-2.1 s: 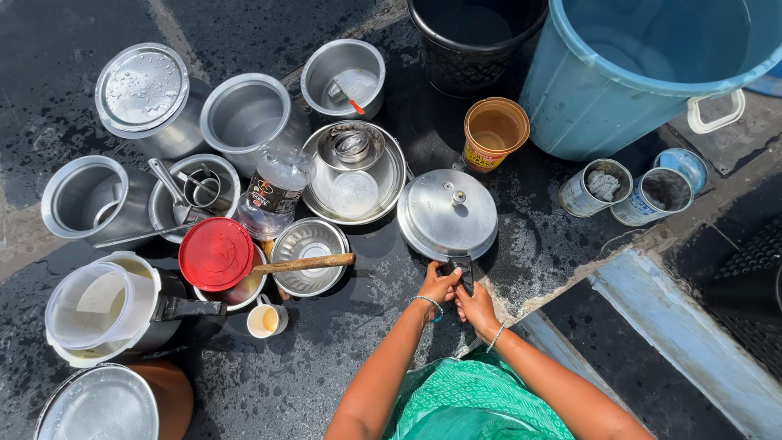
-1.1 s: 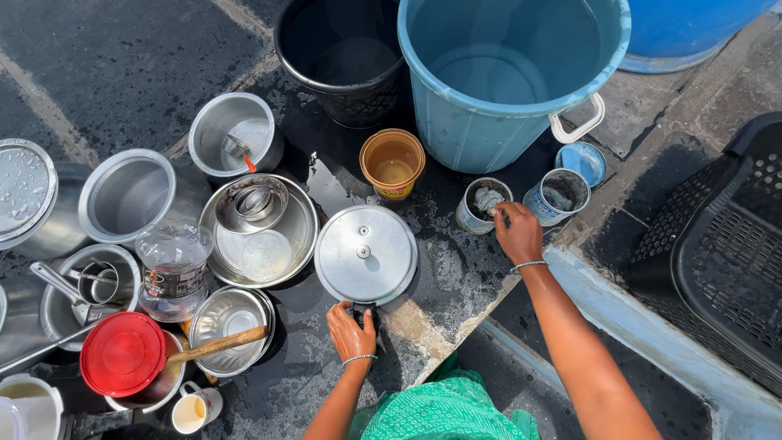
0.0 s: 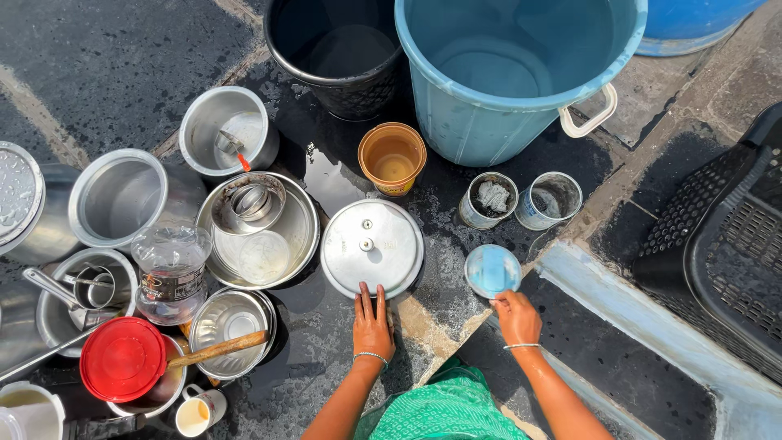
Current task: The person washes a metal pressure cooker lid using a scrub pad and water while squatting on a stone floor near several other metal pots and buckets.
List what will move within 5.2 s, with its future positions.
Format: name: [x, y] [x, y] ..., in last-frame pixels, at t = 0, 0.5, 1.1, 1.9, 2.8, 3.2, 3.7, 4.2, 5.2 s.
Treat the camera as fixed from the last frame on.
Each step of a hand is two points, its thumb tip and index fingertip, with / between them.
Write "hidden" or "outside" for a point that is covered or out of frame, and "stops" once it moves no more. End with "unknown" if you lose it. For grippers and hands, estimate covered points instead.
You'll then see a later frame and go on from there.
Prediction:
round blue soap dish: [492, 270] [452, 233] [441, 218] stops
whitish scrub pad: [492, 196] [492, 196] [492, 196] [492, 196] [496, 199] [520, 183] [453, 216] [435, 218] [437, 224]
left hand: [388, 325]/[378, 284] [384, 336]/[383, 289] [378, 341]/[381, 291] [386, 339]/[382, 289] [383, 339]/[385, 289] [382, 336]/[385, 287] [380, 342]/[382, 291] stops
right hand: [494, 301]/[499, 298] [462, 260]/[468, 254] [407, 148]/[400, 148] [434, 183]/[439, 199] [504, 204]/[498, 187] [524, 185]/[531, 165] [454, 224]/[460, 204] [425, 224]/[452, 196] [494, 208]/[488, 198]

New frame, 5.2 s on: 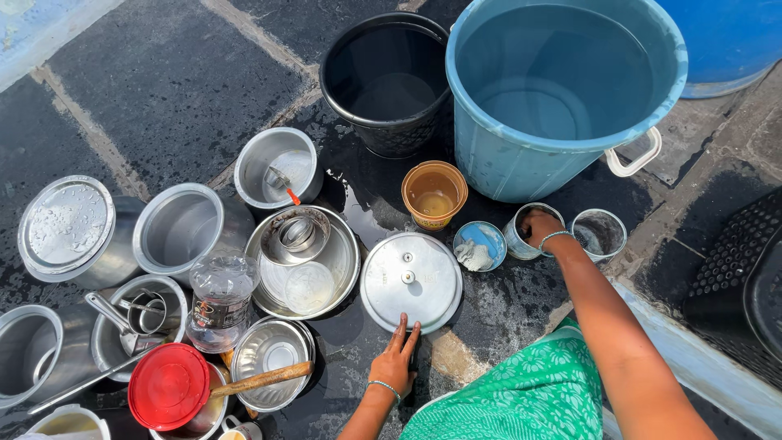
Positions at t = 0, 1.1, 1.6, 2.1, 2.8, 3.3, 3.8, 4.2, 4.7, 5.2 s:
whitish scrub pad: [473, 254] [473, 254] [482, 238] hidden hidden [563, 232] [475, 239] [478, 244] [476, 259] [470, 289]
dark steel wool scrubber: [528, 227] [598, 236] stops
left hand: [410, 376]/[418, 321] [409, 374]/[419, 318] [411, 376]/[417, 320] [413, 376]/[418, 320] [412, 383]/[420, 323] [411, 382]/[421, 324] [409, 380]/[415, 323] [410, 383]/[415, 324] [383, 326]/[362, 319] [361, 290]/[378, 291]
right hand: [529, 239]/[522, 229] [522, 234]/[523, 225] [484, 243]/[485, 236] [525, 235]/[530, 229] [532, 241]/[538, 236] [571, 217]/[558, 222] [466, 245]/[478, 233] [471, 254]/[472, 233] [486, 245]/[470, 248] [478, 268]/[461, 270]

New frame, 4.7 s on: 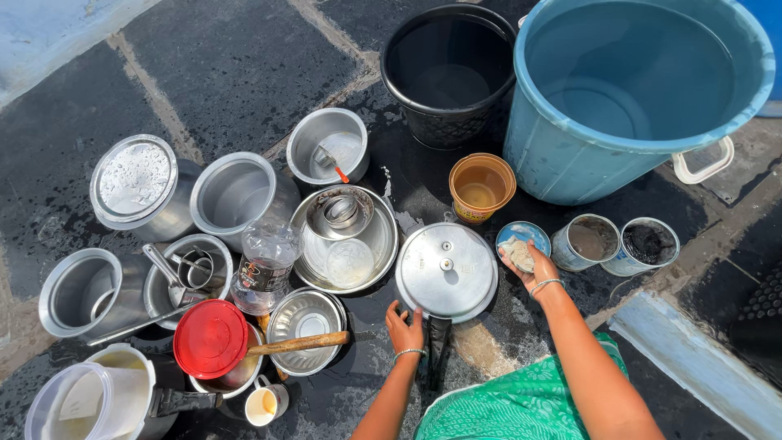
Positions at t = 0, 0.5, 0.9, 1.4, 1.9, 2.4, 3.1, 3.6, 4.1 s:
metal pressure cooker lid: [446, 271] [451, 268] [456, 266] [431, 283] [439, 263] [434, 251] [437, 256] [440, 249] [424, 288]
whitish scrub pad: [518, 254] [509, 283] [477, 236] hidden hidden hidden hidden hidden hidden
left hand: [419, 309]/[398, 301] [400, 271]/[415, 275] [422, 260]/[434, 271] [386, 293]/[401, 274] [381, 294]/[399, 294] [406, 282]/[413, 252] [409, 287]/[408, 260] [402, 281]/[405, 256] [434, 288]/[404, 275]
right hand: [531, 241]/[513, 242] [520, 263]/[502, 264] [484, 216]/[473, 217] [441, 247]/[425, 229] [399, 284]/[392, 276] [405, 258]/[414, 254] [400, 257]/[403, 252] [412, 235]/[407, 238] [411, 244]/[416, 246]

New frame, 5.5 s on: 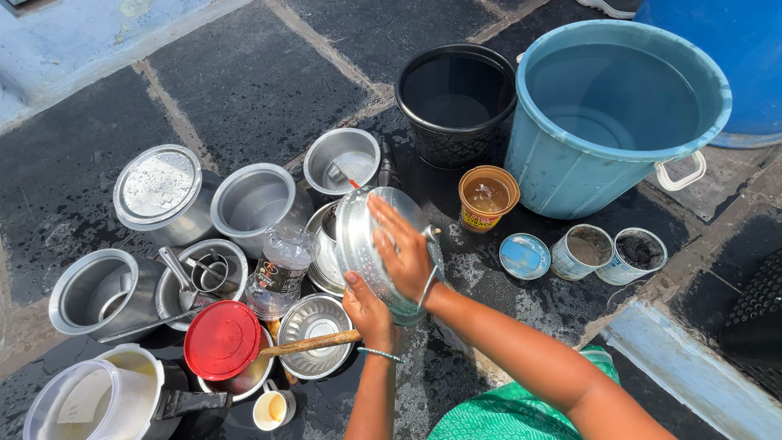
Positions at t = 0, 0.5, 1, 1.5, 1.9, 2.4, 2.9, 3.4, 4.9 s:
metal pressure cooker lid: [389, 254] [389, 250] [385, 253] [408, 263] [393, 252] [412, 268] [400, 251] [409, 256] [417, 269]
whitish scrub pad: hidden hidden hidden [428, 203] [447, 239] [441, 243] [427, 225] [438, 244] [420, 210]
left hand: [347, 277]/[372, 269] [345, 276]/[371, 274] [334, 276]/[362, 283] [348, 281]/[378, 271] [330, 276]/[355, 258] [356, 285]/[385, 272] [385, 289]/[400, 298] [393, 278]/[404, 293] [388, 315]/[403, 277]
right hand: [380, 235]/[373, 207] [380, 248]/[372, 217] [369, 249]/[359, 219] [427, 196]/[428, 187] [440, 258]/[432, 243] [444, 256]/[436, 241] [429, 224]/[420, 207] [445, 262]/[438, 236] [420, 194]/[401, 195]

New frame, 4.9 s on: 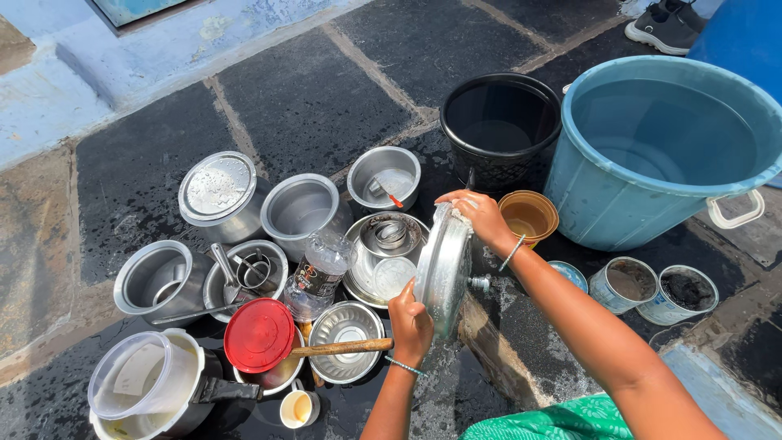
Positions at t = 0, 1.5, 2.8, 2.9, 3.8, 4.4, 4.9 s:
metal pressure cooker lid: [445, 271] [429, 226] [481, 272] [476, 282] [445, 257] [463, 277] [476, 287]
whitish scrub pad: [451, 215] [499, 228] [522, 179] [546, 132] [485, 312] [479, 283] [460, 325]
left hand: [414, 312]/[430, 279] [365, 257]/[383, 241] [506, 347]/[480, 337] [492, 358]/[460, 345] [414, 276]/[426, 274] [435, 263]/[430, 252] [454, 287]/[462, 262]
right hand: [452, 199]/[434, 200] [507, 236]/[502, 218] [510, 143]/[512, 146] [543, 111]/[541, 127] [463, 362]/[480, 318] [482, 275]/[484, 278] [476, 331]/[456, 314]

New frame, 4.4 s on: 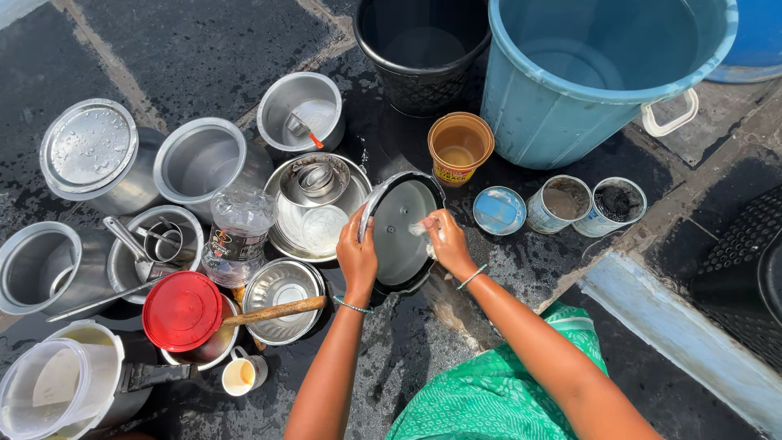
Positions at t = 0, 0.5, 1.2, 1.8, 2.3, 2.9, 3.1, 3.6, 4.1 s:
metal pressure cooker lid: [402, 231] [415, 242] [432, 245] [439, 246] [419, 273] [410, 301] [412, 299] [412, 303] [407, 299]
whitish scrub pad: [422, 232] [408, 274] [414, 278] [418, 272] hidden hidden hidden hidden [394, 314]
left hand: [370, 220]/[364, 207] [391, 244]/[397, 217] [415, 259]/[431, 228] [422, 251]/[437, 224] [404, 261]/[418, 242] [409, 275]/[427, 263] [410, 279]/[430, 268] [408, 274]/[424, 254] [401, 264]/[415, 246]
right hand: [424, 224]/[426, 226] [424, 278]/[402, 264] [425, 281]/[404, 274] [430, 276]/[409, 266] [388, 294]/[380, 276] [413, 325]/[397, 309] [395, 322]/[387, 309] [390, 311]/[384, 305] [415, 315]/[397, 308]

